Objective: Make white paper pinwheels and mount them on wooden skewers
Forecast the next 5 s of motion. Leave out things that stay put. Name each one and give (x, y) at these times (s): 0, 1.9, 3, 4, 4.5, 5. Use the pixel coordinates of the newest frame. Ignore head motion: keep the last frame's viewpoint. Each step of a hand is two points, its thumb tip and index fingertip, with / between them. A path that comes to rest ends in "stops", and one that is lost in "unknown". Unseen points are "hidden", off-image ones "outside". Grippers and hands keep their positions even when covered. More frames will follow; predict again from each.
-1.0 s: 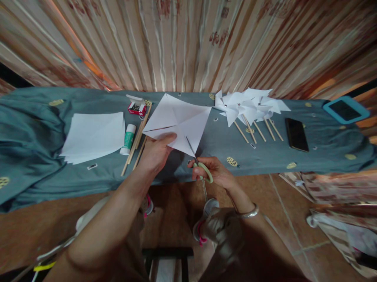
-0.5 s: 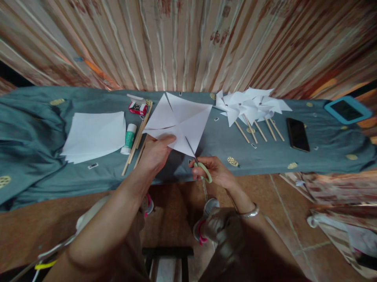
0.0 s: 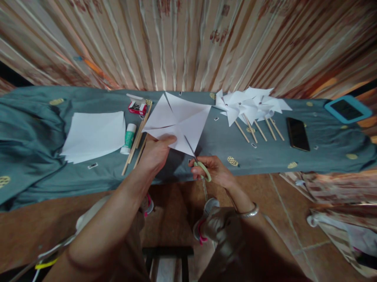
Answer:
white paper square with diagonal slits: (178, 124) hidden (185, 130) (178, 126) (190, 141) (191, 145)
green-handled scissors: (197, 162) (200, 161) (200, 161) (203, 165) (231, 141) (229, 141)
right hand: (189, 171)/(191, 171) (189, 169)/(195, 171) (189, 168)/(198, 173) (202, 174)/(197, 175) (224, 140)/(216, 140) (217, 147)/(214, 143)

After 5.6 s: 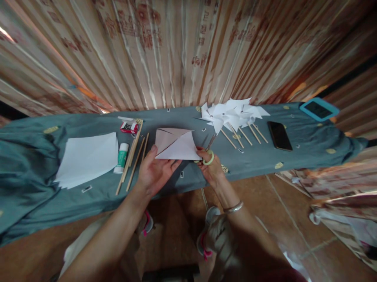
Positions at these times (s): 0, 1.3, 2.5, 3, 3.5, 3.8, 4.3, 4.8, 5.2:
white paper square with diagonal slits: (176, 145) (167, 145) (168, 145) (167, 145) (166, 145) (169, 147) (169, 147) (171, 149) (171, 150)
green-handled scissors: (207, 151) (188, 179) (188, 179) (188, 178) (188, 177) stops
left hand: (157, 143)/(171, 142) (164, 150)/(159, 136) (166, 152)/(163, 139) (165, 151)/(162, 139) (165, 151)/(161, 139) (169, 153)/(166, 142) (169, 153)/(167, 142) (171, 155)/(169, 145) (173, 156)/(170, 148)
right hand: (196, 152)/(197, 150) (182, 184)/(179, 187) (182, 186)/(182, 189) (181, 186)/(183, 187) (180, 186)/(182, 188) (182, 184)/(183, 186) (180, 185)/(183, 186) (180, 183)/(183, 185) (180, 182)/(183, 183)

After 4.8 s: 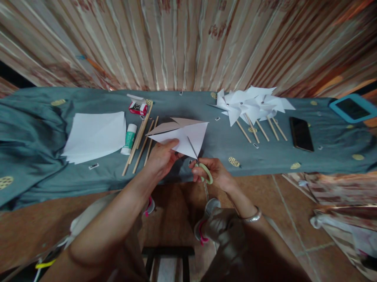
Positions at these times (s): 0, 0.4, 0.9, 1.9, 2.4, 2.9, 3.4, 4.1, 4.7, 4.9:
green-handled scissors: (199, 163) (199, 163) (198, 163) (199, 162) (199, 163) (200, 162) (199, 162) (238, 151) (229, 139) (226, 136)
left hand: (181, 140)/(180, 129) (184, 142)/(181, 133) (184, 143)/(181, 135) (191, 149)/(186, 144) (192, 150)/(188, 147) (194, 151)/(189, 148) (193, 151)/(188, 147) (179, 154)/(168, 136) (173, 160)/(159, 136) (177, 163)/(164, 137)
right hand: (190, 170)/(191, 173) (189, 170)/(191, 171) (187, 170)/(191, 173) (189, 170)/(191, 174) (188, 168)/(194, 176) (188, 168)/(195, 176) (188, 168)/(195, 176) (226, 155)/(239, 147) (230, 143)/(232, 141) (224, 140)/(225, 138)

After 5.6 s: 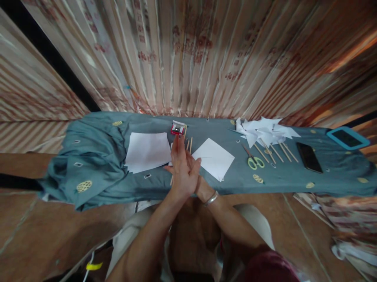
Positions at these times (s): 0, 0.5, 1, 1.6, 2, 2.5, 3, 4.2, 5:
green and white glue stick: (183, 146) (190, 141) (209, 154) (217, 156) (215, 154) (216, 155) (224, 153) (225, 145) (220, 149)
white glue stick cap: (178, 139) (180, 135) (188, 143) (203, 154) (202, 151) (203, 152) hidden hidden hidden
left hand: (199, 159)/(184, 135) (185, 148)/(170, 138) (201, 140)/(197, 138) (223, 148)/(218, 145) (220, 145)/(216, 144) (222, 145)/(218, 144) (229, 141)/(225, 141) (211, 169)/(219, 162) (212, 170)/(219, 163)
right hand: (165, 158)/(164, 150) (195, 145)/(194, 142) (223, 156)/(216, 153) (226, 159)/(219, 156) (223, 156)/(215, 157) (225, 157)/(217, 160) (234, 157)/(226, 161) (224, 146)/(226, 148) (218, 154)/(220, 153)

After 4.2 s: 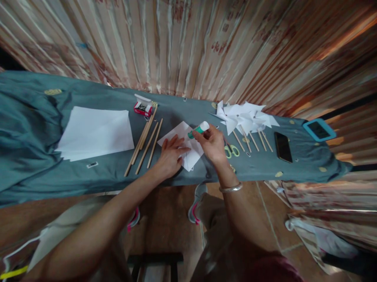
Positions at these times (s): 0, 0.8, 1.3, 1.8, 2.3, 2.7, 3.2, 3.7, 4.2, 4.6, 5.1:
green and white glue stick: (198, 131) (192, 136) (191, 137) (191, 137) (190, 136) (190, 136) (192, 137) (192, 137) (214, 128) (199, 132) (188, 135)
left hand: (179, 158)/(190, 151) (180, 159)/(190, 151) (181, 160)/(190, 151) (181, 159)/(189, 151) (180, 159)/(189, 151) (181, 159)/(189, 151) (180, 159)/(189, 151) (181, 159)/(189, 152) (183, 148)/(189, 140) (164, 126)/(173, 128) (166, 128)/(176, 130)
right hand: (193, 132)/(196, 134) (187, 141)/(191, 140) (187, 143)/(188, 141) (188, 143)/(189, 141) (186, 142)/(188, 140) (186, 144)/(187, 141) (188, 144)/(189, 141) (189, 143)/(189, 140) (206, 128)/(206, 131) (194, 132)/(193, 132) (183, 138)/(183, 135)

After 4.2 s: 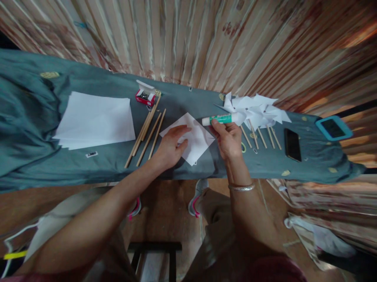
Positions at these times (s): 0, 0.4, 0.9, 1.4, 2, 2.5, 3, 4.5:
white paper square with diagonal slits: (190, 138) (190, 138) (190, 138) (190, 138) (190, 138) (190, 138) (190, 138) (190, 119)
green and white glue stick: (221, 120) (205, 123) (193, 126) (182, 127) (164, 127) (135, 123) (130, 130) (134, 130)
white glue stick cap: hidden (170, 129) (171, 130) (166, 126) (148, 118) (122, 105) (132, 116) (139, 119)
left hand: (187, 141)/(193, 133) (167, 116)/(176, 119) (169, 118)/(179, 121) (166, 120)/(172, 121) (157, 108)/(157, 112) (139, 109)/(127, 97) (140, 121)/(134, 112) (188, 161)/(194, 142)
right hand: (212, 120)/(212, 123) (200, 124)/(198, 124) (187, 129)/(187, 126) (195, 121)/(185, 124) (174, 127)/(165, 127) (162, 138)/(158, 143) (203, 154)/(198, 140) (196, 141)/(193, 145)

